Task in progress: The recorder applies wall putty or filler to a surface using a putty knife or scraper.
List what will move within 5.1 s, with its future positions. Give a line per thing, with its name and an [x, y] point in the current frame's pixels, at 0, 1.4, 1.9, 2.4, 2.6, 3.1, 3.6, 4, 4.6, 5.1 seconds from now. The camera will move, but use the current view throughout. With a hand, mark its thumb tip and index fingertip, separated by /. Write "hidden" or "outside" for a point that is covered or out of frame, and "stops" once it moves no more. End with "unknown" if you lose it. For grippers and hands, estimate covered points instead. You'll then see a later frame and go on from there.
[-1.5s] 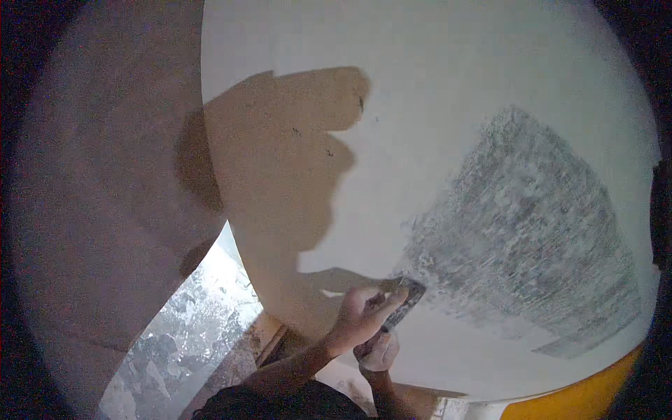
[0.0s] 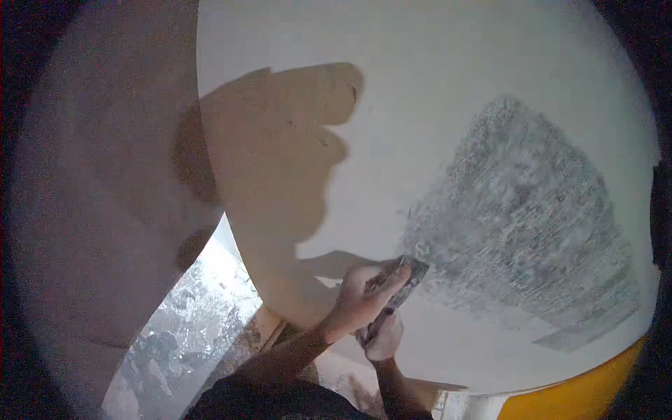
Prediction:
metal putty knife: [399, 294] [414, 294] [396, 326] [391, 324] [389, 326] [393, 323] [397, 329] [400, 324] [404, 313] [405, 312]
left hand: [404, 270]/[396, 290] [422, 278]/[386, 294] [399, 312]/[376, 325] [393, 310]/[380, 323] [395, 318]/[383, 321] [398, 313]/[385, 316] [401, 316]/[392, 320] [402, 330]/[390, 320] [396, 329]/[392, 320] [397, 326]/[396, 313]
right hand: [376, 316]/[368, 311] [400, 314]/[381, 310] [393, 342]/[372, 339] [384, 340]/[371, 338] [383, 340]/[372, 336] [380, 339]/[376, 334] [392, 341]/[385, 334] [385, 338]/[383, 334] [375, 328]/[379, 319] [373, 325]/[381, 317]

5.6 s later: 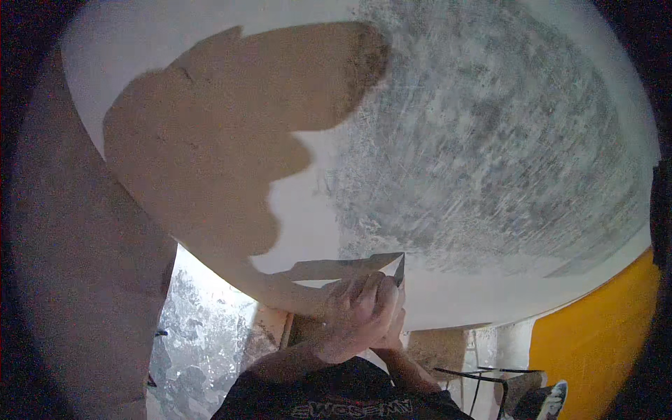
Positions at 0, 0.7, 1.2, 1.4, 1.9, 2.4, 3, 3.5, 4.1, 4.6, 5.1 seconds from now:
metal putty knife: [399, 276] [379, 311] [388, 307] [394, 305] [395, 302] [396, 301] [395, 302] [403, 296] [401, 297] [404, 295] [395, 300]
left hand: [390, 294]/[385, 284] [381, 309]/[370, 303] [387, 295]/[381, 299] [393, 295]/[387, 299] [390, 291]/[384, 298] [391, 290]/[384, 302] [392, 290]/[386, 301] [394, 290]/[388, 302] [390, 285]/[387, 297] [392, 284]/[388, 295] [393, 288]/[386, 304]
right hand: [383, 283]/[366, 278] [364, 329]/[360, 329] [385, 321]/[376, 322] [391, 319]/[380, 320] [392, 315]/[377, 313] [375, 314]/[381, 306] [389, 309]/[380, 311] [387, 315]/[391, 311] [394, 308]/[379, 319] [388, 308]/[384, 312] [381, 309]/[381, 313]

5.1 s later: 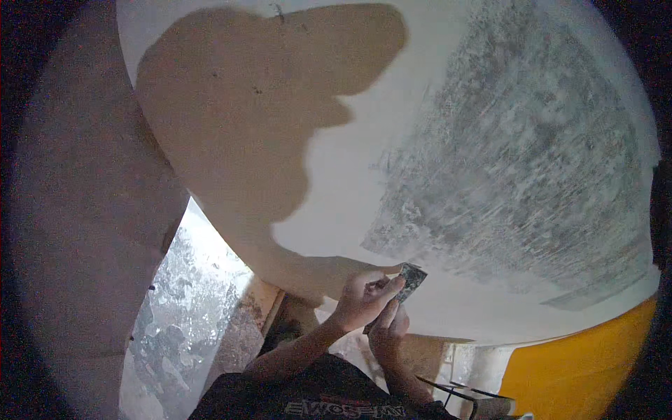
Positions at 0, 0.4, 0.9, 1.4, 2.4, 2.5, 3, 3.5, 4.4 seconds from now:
left hand: [404, 280]/[393, 295] [400, 274]/[386, 287] [399, 270]/[388, 286] [400, 275]/[385, 286] [399, 277]/[385, 288] [400, 275]/[382, 286] [400, 275]/[383, 288] [399, 276]/[387, 286] [402, 279]/[395, 282]

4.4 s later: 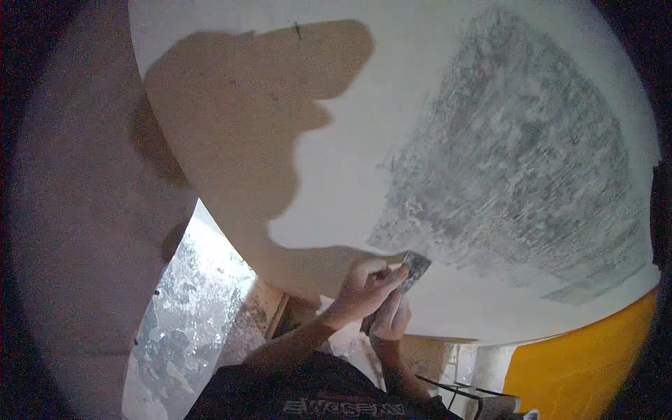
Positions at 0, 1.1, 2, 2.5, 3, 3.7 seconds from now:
metal putty knife: [404, 285] [406, 278] [398, 280] [380, 294] [384, 290] [384, 290]
left hand: [404, 273]/[397, 277] [401, 265]/[382, 281] [397, 263]/[381, 278] [384, 279]/[367, 293] [388, 273]/[367, 288] [385, 273]/[368, 289]
right hand: [400, 291]/[379, 293] [392, 288]/[376, 290] [383, 287]/[374, 286] [381, 303]/[366, 307] [381, 299]/[365, 307] [366, 305]/[376, 294]

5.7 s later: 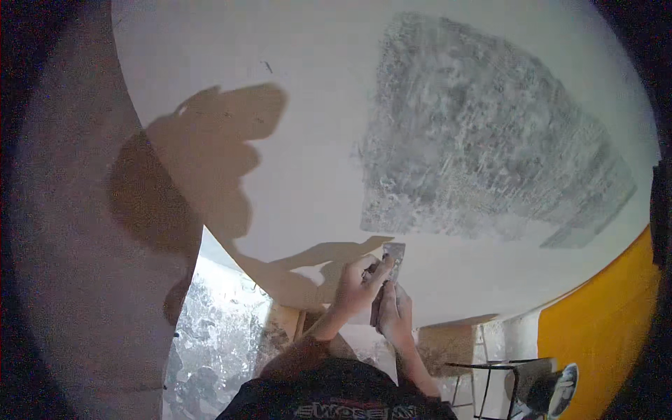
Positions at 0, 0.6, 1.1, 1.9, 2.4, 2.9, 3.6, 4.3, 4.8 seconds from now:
metal putty knife: [387, 278] [391, 274] [391, 274] [364, 269] [387, 273] [385, 271] [389, 264] [392, 261] [389, 267]
left hand: [389, 262]/[375, 279] [390, 254]/[384, 271] [392, 251]/[385, 269] [360, 249]/[360, 264] [385, 250]/[376, 274] [386, 252]/[371, 272] [387, 248]/[377, 269] [386, 247]/[381, 264] [388, 247]/[381, 262]
right hand: [388, 287]/[377, 297] [394, 280]/[380, 295] [392, 277]/[381, 295] [368, 281]/[363, 301] [391, 278]/[384, 300] [382, 286]/[377, 285] [393, 269]/[387, 283] [397, 268]/[389, 281] [390, 269]/[387, 286]

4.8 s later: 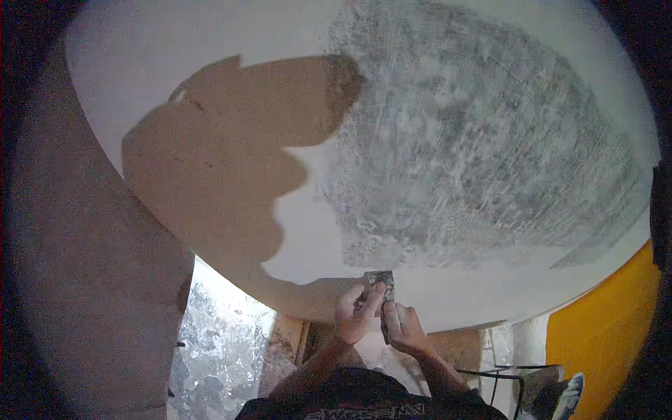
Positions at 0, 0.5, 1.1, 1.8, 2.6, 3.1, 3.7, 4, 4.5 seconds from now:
metal putty knife: [384, 300] [382, 293] [381, 296] [375, 300] [368, 300] [380, 300] [399, 299] [361, 294] [384, 320]
left hand: [383, 281]/[375, 296] [375, 279]/[369, 299] [374, 283]/[364, 305] [369, 280]/[367, 296] [370, 281]/[362, 300] [374, 279]/[372, 291] [398, 286]/[392, 297] [349, 276]/[349, 293] [373, 319]/[374, 309]
right hand: [386, 302]/[383, 318] [387, 298]/[381, 315] [380, 305]/[378, 316] [376, 298]/[375, 317] [371, 303]/[365, 318] [376, 304]/[372, 312] [400, 305]/[393, 315] [367, 313]/[366, 319] [393, 314]/[385, 317]

